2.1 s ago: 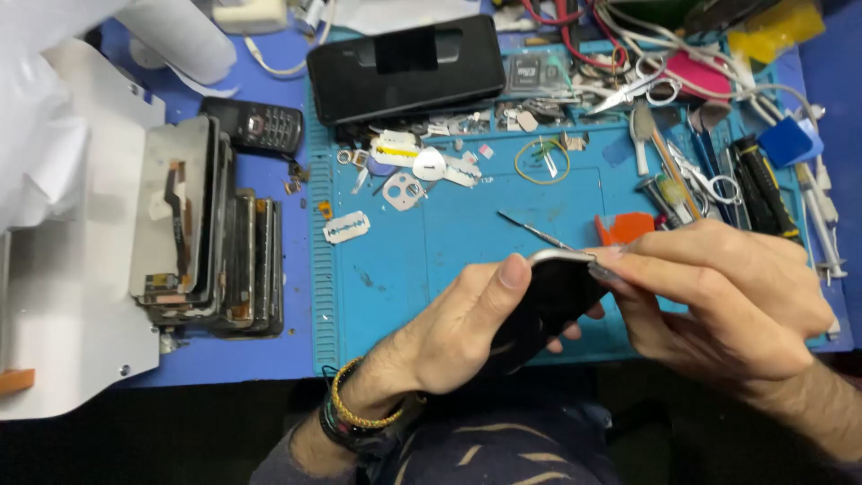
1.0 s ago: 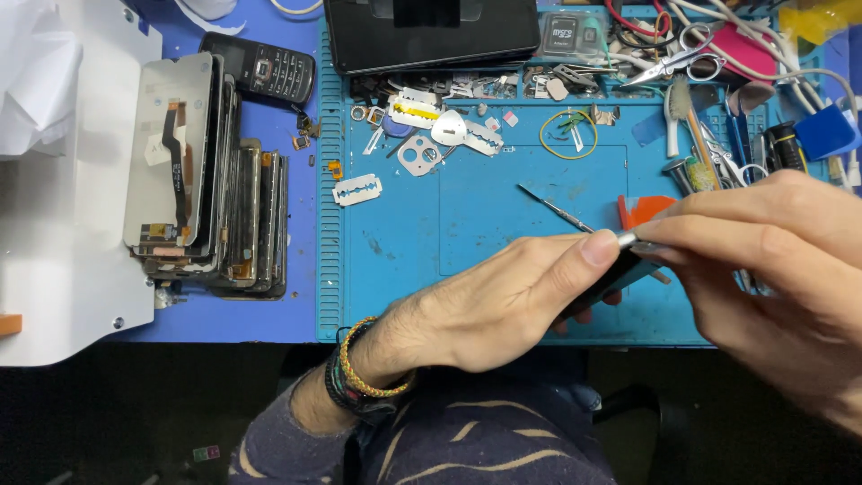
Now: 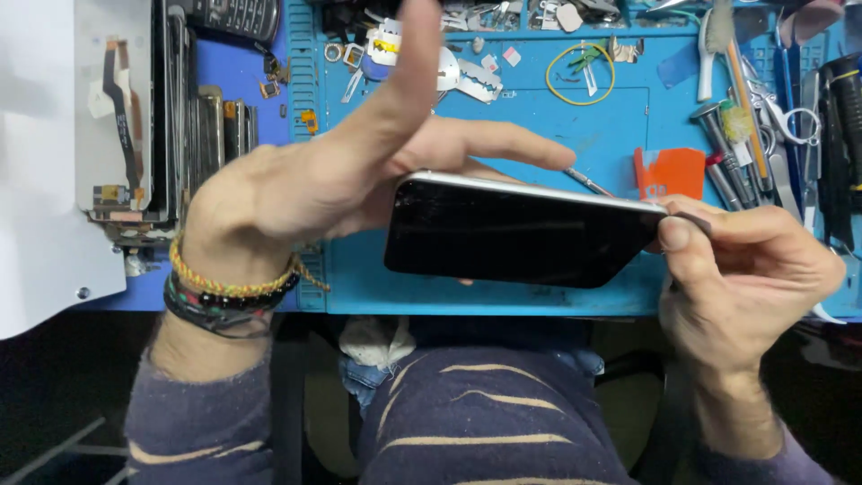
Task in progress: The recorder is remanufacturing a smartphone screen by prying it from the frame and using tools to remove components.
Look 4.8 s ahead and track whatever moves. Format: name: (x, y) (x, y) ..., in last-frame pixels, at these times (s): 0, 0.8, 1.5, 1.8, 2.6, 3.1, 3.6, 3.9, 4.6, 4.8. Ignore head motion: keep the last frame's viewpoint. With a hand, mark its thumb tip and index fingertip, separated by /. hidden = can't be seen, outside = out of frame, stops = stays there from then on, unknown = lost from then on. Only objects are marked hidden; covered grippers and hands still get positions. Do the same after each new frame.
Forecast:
cracked silver smartphone: (519, 229) (430, 218) (434, 216) (435, 224) (410, 203) (429, 210) (411, 200) (404, 196) (429, 197) (438, 207)
thin dark blue plastic pry strip: (691, 222) (616, 235) (626, 273) (629, 266) (633, 245) (611, 269) (616, 273) (620, 269) (625, 290) (647, 277)
left hand: (399, 58)/(562, 163) (232, 257)/(452, 175) (235, 240)/(486, 196) (235, 256)/(475, 201) (258, 245)/(415, 165) (266, 213)/(430, 161) (249, 226)/(411, 145) (253, 239)/(399, 146) (259, 218)/(414, 135) (263, 229)/(412, 145)
right hand: (677, 221)/(693, 232) (603, 224)/(613, 229) (594, 248)/(614, 226) (582, 269)/(622, 193) (632, 296)/(598, 246) (647, 298)/(586, 245) (681, 289)/(634, 229) (688, 285)/(642, 239) (687, 314)/(639, 261) (692, 333)/(650, 278)

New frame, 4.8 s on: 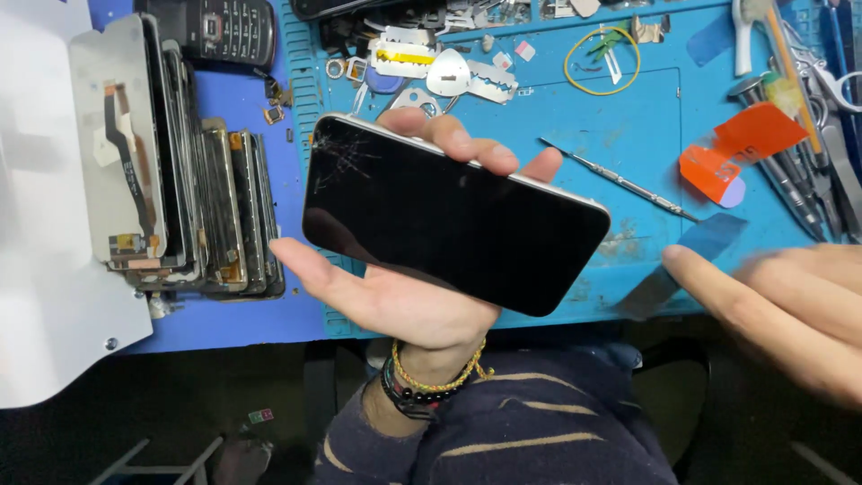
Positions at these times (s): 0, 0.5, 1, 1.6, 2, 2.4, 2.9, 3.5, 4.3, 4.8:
cracked silver smartphone: (453, 216) (445, 232) (432, 261) (434, 264) (432, 274) (438, 290) (451, 309) (468, 305) (479, 267) (456, 222)
thin dark blue plastic pry strip: (681, 265) (671, 253) (662, 241) (672, 250) (671, 270) (664, 271) (633, 248) (657, 261) (655, 215) (712, 249)
left hand: (280, 252)/(420, 155) (266, 278)/(410, 174) (251, 353)/(394, 194) (255, 367)/(396, 206) (263, 396)/(401, 217) (275, 424)/(461, 244) (302, 441)/(512, 277) (330, 406)/(497, 249) (346, 328)/(492, 228) (314, 217)/(432, 183)
right hand: (735, 321)/(684, 267) (661, 252)/(680, 213) (666, 229)/(669, 216) (629, 221)/(644, 205) (612, 254)/(640, 218) (607, 257)/(631, 225) (638, 232)/(637, 224) (626, 232)/(630, 225) (659, 196)/(671, 184) (677, 231)/(654, 208)

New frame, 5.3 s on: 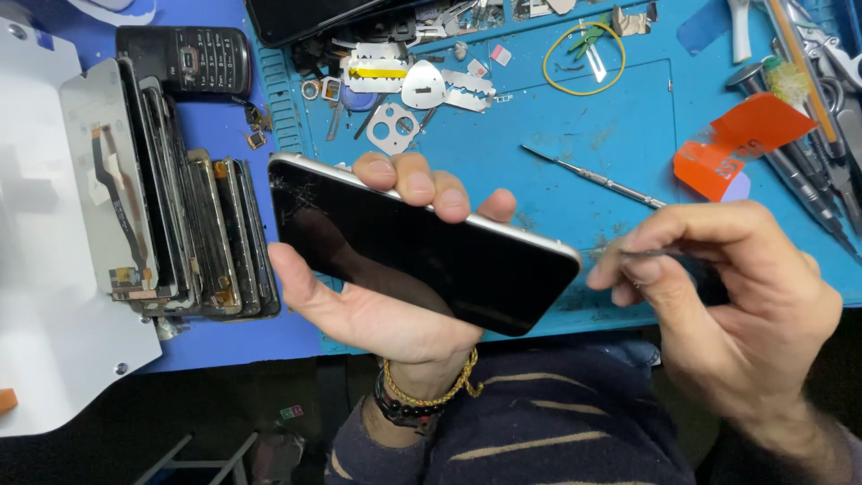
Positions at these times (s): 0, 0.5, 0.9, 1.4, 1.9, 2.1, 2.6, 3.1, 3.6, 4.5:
cracked silver smartphone: (418, 245) (468, 285) (482, 286) (495, 286) stops
thin dark blue plastic pry strip: (673, 263) (705, 252) (682, 281) (576, 354) (576, 272) (552, 269) (542, 252) (606, 225) (663, 235) (670, 239)
small silver scissors: (832, 57) (832, 57) (832, 57) (832, 57) (832, 57) (812, 88) (814, 105) outside (688, 274) (690, 274)
left hand: (273, 251)/(386, 208) (422, 281)/(409, 218) (451, 398)/(429, 284) (582, 437)/(502, 291) (589, 277)/(594, 258) (567, 272)/(556, 265) (552, 263)/(547, 257) (615, 239)/(611, 233) (656, 249)/(650, 239) (664, 256)/(660, 245)
right hand: (639, 249)/(647, 231) (682, 244)/(704, 225) (650, 275)/(670, 260) (655, 362)/(680, 353) (861, 119)/outside (802, 122)/(837, 84) (817, 160)/outside outside (625, 333)/(663, 281) (626, 334)/(667, 279)

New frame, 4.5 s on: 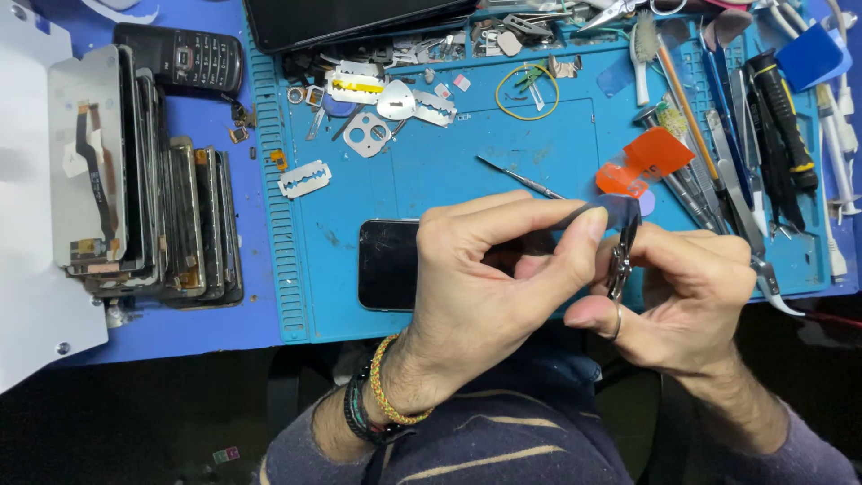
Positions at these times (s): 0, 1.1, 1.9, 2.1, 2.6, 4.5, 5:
thin dark blue plastic pry strip: (599, 213) (576, 218) (561, 239) (565, 249) (570, 240) (588, 212) (480, 239)
small silver scissors: (621, 265) (620, 272) (634, 291) (640, 298) (640, 292) hidden hidden
left hand: (596, 227)/(592, 220) (575, 232)/(570, 225) (576, 258)/(580, 250) (586, 270)/(592, 258) (590, 266)/(601, 256) (588, 232)/(593, 231) (467, 255)/(453, 244)
right hand: (568, 308)/(601, 263) (580, 314)/(605, 294) (635, 361)/(641, 335) (650, 374)/(645, 341) (649, 365)/(641, 332) (809, 189)/(780, 189) unknown

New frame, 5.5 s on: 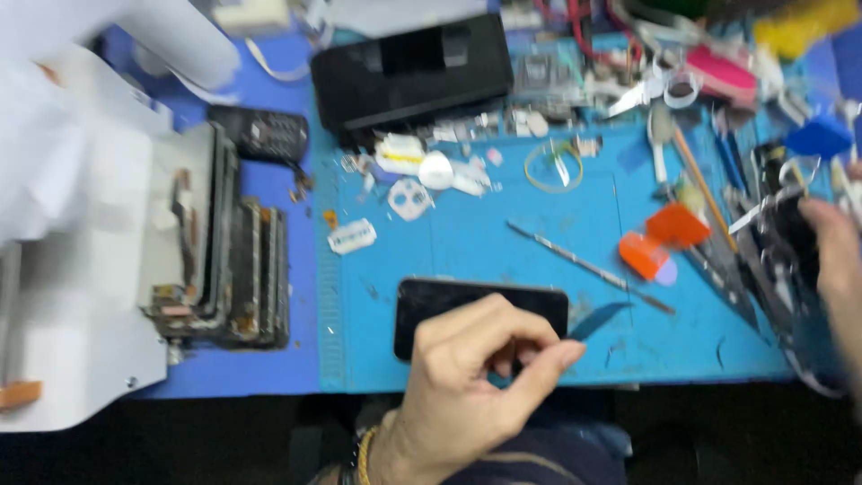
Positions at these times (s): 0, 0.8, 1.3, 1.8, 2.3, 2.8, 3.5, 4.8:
cracked silver smartphone: (481, 310) (481, 310) (536, 344) (512, 352) (474, 287) (510, 315) (523, 321) (536, 325)
thin dark blue plastic pry strip: (590, 325) (669, 295) (647, 321) (617, 368) (675, 237) (596, 305) (579, 330) (601, 334)
left hand: (573, 345)/(548, 347) (502, 363)/(486, 252) (508, 359)/(503, 317) (515, 412)/(499, 323) (419, 287)/(533, 226) (449, 316)/(559, 283) (461, 329)/(562, 294) (483, 334)/(571, 296)
right hand: (821, 211)/(811, 201) (661, 302)/(648, 279) (620, 313)/(615, 301) (567, 350)/(569, 317) (609, 256)/(655, 204) (612, 302)/(617, 270) (591, 324)/(586, 305) (623, 365)/(597, 313)

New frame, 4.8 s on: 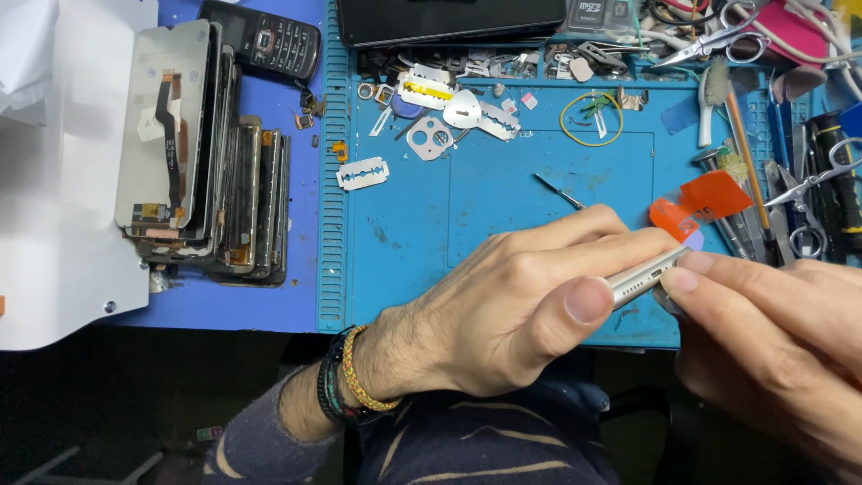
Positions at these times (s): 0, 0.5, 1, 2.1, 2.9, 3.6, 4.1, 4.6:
cracked silver smartphone: (641, 280) (636, 281) (647, 280) (634, 278) (639, 279) (646, 276) (650, 301) (628, 281)
thin dark blue plastic pry strip: (669, 299) (661, 304) (650, 316) (665, 289) (689, 278) hidden hidden hidden
left hand: (591, 285)/(659, 253) (580, 283)/(653, 248) (604, 296)/(675, 250) (591, 284)/(663, 251) (587, 305)/(656, 255) (607, 322)/(661, 258) (597, 346)/(665, 270) (574, 310)/(642, 261)
right hand: (682, 333)/(679, 275) (660, 342)/(665, 278) (681, 327)/(666, 305) (692, 314)/(678, 262) (707, 278)/(698, 246) (740, 271)/(722, 225) (704, 274)/(701, 249) (707, 251)/(691, 238)

